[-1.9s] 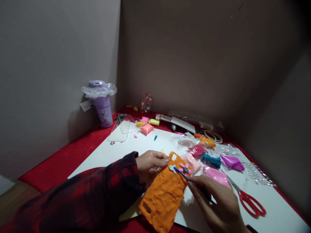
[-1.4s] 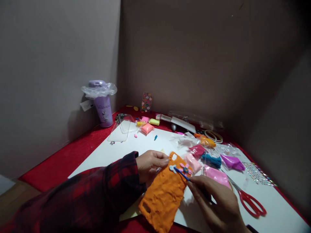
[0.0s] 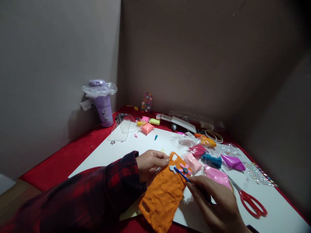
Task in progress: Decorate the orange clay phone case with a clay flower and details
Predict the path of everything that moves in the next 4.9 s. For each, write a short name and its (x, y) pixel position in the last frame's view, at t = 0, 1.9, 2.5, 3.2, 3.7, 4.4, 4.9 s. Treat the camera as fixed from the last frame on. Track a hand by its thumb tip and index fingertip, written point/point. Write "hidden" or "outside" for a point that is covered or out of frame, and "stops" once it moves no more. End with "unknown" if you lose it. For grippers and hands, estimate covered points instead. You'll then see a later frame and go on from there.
blue sculpting tool: (189, 181) (194, 181) stops
right hand: (193, 188)/(189, 184) (196, 188)/(192, 184) (196, 186)/(193, 180) (198, 187)/(195, 181) stops

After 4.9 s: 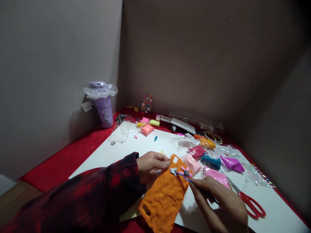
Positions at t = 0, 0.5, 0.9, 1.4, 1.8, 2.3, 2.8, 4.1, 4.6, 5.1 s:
orange clay phone case: (165, 194) (165, 194) (165, 193) (165, 193) (165, 194) (163, 201) (163, 202) stops
blue sculpting tool: (193, 183) (193, 182) (194, 182) (194, 184) (202, 183) (196, 182) (194, 186) stops
left hand: (174, 164)/(172, 165) (175, 164)/(174, 165) (175, 164)/(173, 166) (174, 164)/(172, 166) (175, 164)/(172, 166) (176, 172)/(172, 176) (176, 172)/(171, 177) (177, 173)/(170, 179) (177, 174)/(173, 179) (177, 174)/(173, 179)
right hand: (195, 189)/(193, 184) (196, 188)/(193, 185) (195, 188)/(193, 185) (196, 188)/(193, 183) (202, 185)/(199, 179) (204, 188)/(198, 185) (204, 189)/(196, 189) (204, 188)/(195, 189) (203, 188)/(194, 188) (204, 189)/(197, 187)

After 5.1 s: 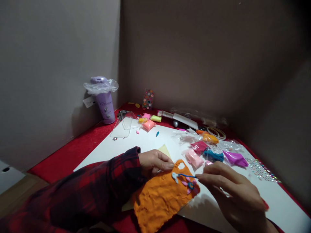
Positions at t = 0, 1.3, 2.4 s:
orange clay phone case: (163, 195) (163, 195) (164, 174)
blue sculpting tool: (196, 177) (198, 177) (197, 171)
left hand: (178, 167)/(174, 172) (177, 166)/(173, 171) (172, 147)/(169, 151)
right hand: (206, 181)/(198, 180) (207, 181)/(201, 180) (206, 176)/(200, 173)

